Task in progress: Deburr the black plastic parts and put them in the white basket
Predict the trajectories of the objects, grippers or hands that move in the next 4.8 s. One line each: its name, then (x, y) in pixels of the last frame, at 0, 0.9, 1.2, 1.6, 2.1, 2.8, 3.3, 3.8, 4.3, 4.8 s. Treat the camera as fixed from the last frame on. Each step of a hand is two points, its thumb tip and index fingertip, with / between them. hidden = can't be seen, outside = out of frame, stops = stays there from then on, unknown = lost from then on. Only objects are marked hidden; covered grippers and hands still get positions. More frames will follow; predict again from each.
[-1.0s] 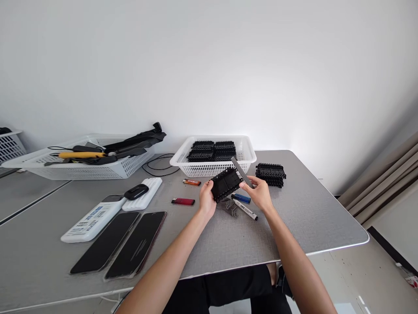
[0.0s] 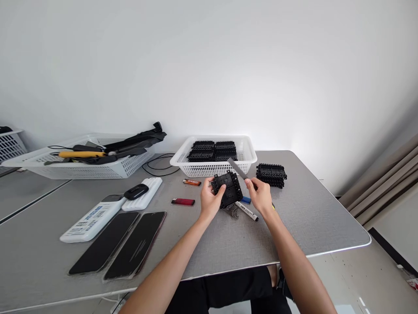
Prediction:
black plastic part: (227, 188) (226, 190) (226, 191) (226, 190) (226, 189) (223, 184) (229, 190) (231, 186) (231, 182) (225, 178)
metal file with yellow and black handle: (249, 181) (241, 190) (242, 190) (241, 190) (245, 188) (253, 180) (256, 188) (260, 185) (262, 183) (249, 184)
left hand: (227, 185)/(217, 180) (225, 185)/(216, 181) (225, 185)/(215, 180) (225, 185)/(215, 180) (225, 184)/(215, 181) (222, 182)/(212, 177) (226, 189)/(217, 185) (218, 180)/(218, 181) (223, 180)/(221, 178) (221, 186)/(215, 178)
right hand: (246, 179)/(247, 191) (237, 188)/(241, 199) (239, 187)/(242, 197) (238, 187)/(241, 198) (239, 186)/(243, 197) (244, 181)/(244, 185) (240, 185)/(240, 186) (244, 183)/(246, 174) (252, 175)/(250, 174) (245, 181)/(253, 195)

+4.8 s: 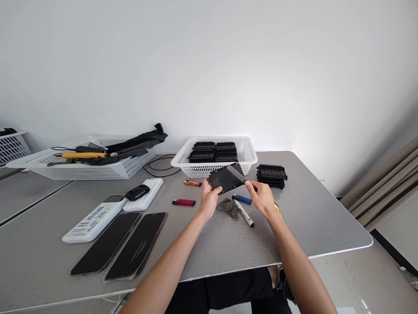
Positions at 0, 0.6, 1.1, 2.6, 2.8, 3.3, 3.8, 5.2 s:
black plastic part: (226, 179) (229, 179) (229, 180) (219, 182) (220, 183) (230, 187) (234, 180) (222, 190)
left hand: (222, 186)/(215, 179) (222, 184)/(217, 181) (223, 185)/(217, 180) (216, 181)/(210, 177) (217, 181)/(210, 178) (225, 185)/(220, 181) (232, 188)/(223, 188) (223, 191)/(207, 188)
right hand: (246, 182)/(254, 196) (240, 189)/(248, 200) (240, 189)/(249, 199) (247, 185)/(256, 197) (247, 186)/(256, 197) (241, 187)/(253, 194) (243, 183)/(245, 188) (242, 186)/(253, 196)

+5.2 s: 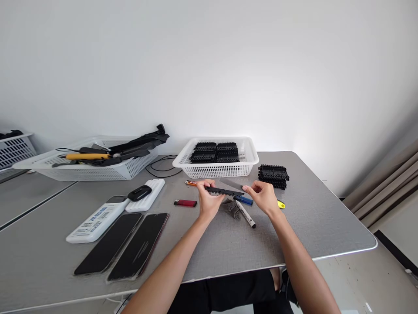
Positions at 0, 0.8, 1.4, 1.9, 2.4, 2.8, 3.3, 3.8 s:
black plastic part: (224, 191) (225, 191) (223, 192) (221, 189) (230, 195) (231, 196) (233, 196) (236, 182)
metal file with yellow and black handle: (250, 190) (250, 191) (249, 193) (256, 190) (250, 189) (250, 189) (256, 190) (266, 187)
left hand: (225, 191)/(208, 188) (223, 192)/(208, 188) (222, 192)/(206, 188) (221, 191)/(205, 188) (228, 195)/(214, 191) (232, 195)/(217, 193) (229, 195)/(215, 195) (230, 189)/(222, 176)
right hand: (243, 186)/(254, 197) (244, 188)/(256, 196) (242, 189)/(255, 197) (247, 186)/(258, 195) (239, 192)/(246, 194) (236, 194)/(243, 194) (243, 191)/(246, 193) (249, 185)/(253, 178)

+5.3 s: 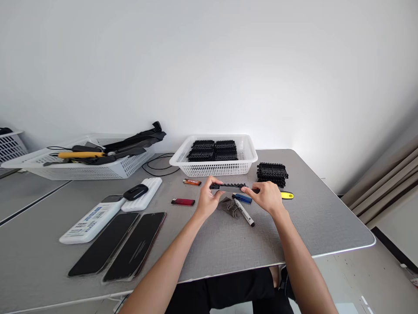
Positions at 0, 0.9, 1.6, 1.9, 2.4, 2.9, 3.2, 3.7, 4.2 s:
black plastic part: (227, 186) (223, 184) (221, 185) (223, 186) (230, 189) (227, 184) (216, 182) stops
metal file with yellow and black handle: (255, 191) (259, 189) (261, 189) (259, 187) (254, 186) (251, 193) (259, 193) (265, 201) (265, 201)
left hand: (226, 188)/(220, 185) (223, 186)/(216, 184) (222, 186)/(214, 183) (222, 186)/(215, 182) (228, 188)/(222, 186) (218, 180)/(217, 172) (201, 177)/(210, 170) (200, 175)/(213, 172) (202, 175)/(216, 175)
right hand: (242, 187)/(256, 198) (246, 186)/(260, 197) (248, 185)/(262, 196) (250, 183)/(259, 193) (240, 190)/(248, 193) (237, 193)/(243, 191) (251, 194)/(257, 196) (260, 197)/(259, 197) (260, 198)/(260, 196)

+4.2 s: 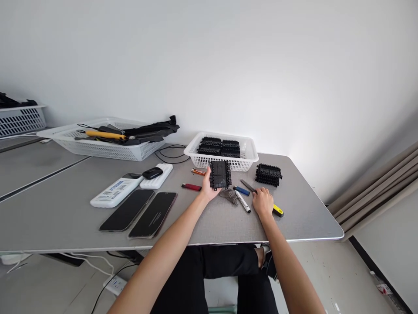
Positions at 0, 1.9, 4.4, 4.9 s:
black plastic part: (220, 174) (220, 176) (227, 181) (227, 180)
left hand: (210, 167)/(222, 169) (209, 170)/(220, 168) (217, 171)/(230, 171) (217, 171)/(230, 172)
right hand: (256, 194)/(256, 193) (264, 171)/(251, 160) unknown

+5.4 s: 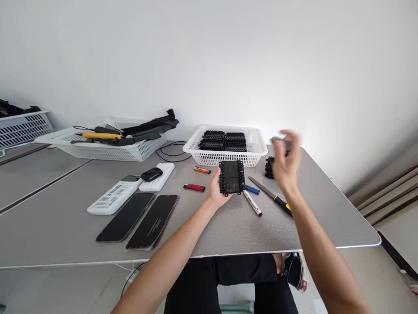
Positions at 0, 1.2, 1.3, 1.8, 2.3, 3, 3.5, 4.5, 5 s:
black plastic part: (232, 177) (219, 172) (222, 174) (220, 172) (233, 179) (231, 178) (237, 183) (237, 182) (237, 179)
blue lighter: (251, 189) hidden hidden hidden hidden hidden hidden (244, 177) (247, 178)
left hand: (221, 169)/(234, 168) (204, 164)/(220, 163) (208, 164)/(225, 164) (207, 164)/(223, 164) (222, 166)/(238, 168) (220, 166)/(235, 166) (231, 172)/(242, 170) (228, 173)/(242, 172) (232, 174)/(240, 173)
right hand: (267, 150)/(268, 139) (239, 185)/(230, 179) (245, 179)/(237, 171) (239, 186)/(230, 179) (248, 175)/(243, 163) (244, 175)/(240, 165) (244, 176)/(242, 169) (244, 180)/(240, 177) (244, 177)/(239, 174)

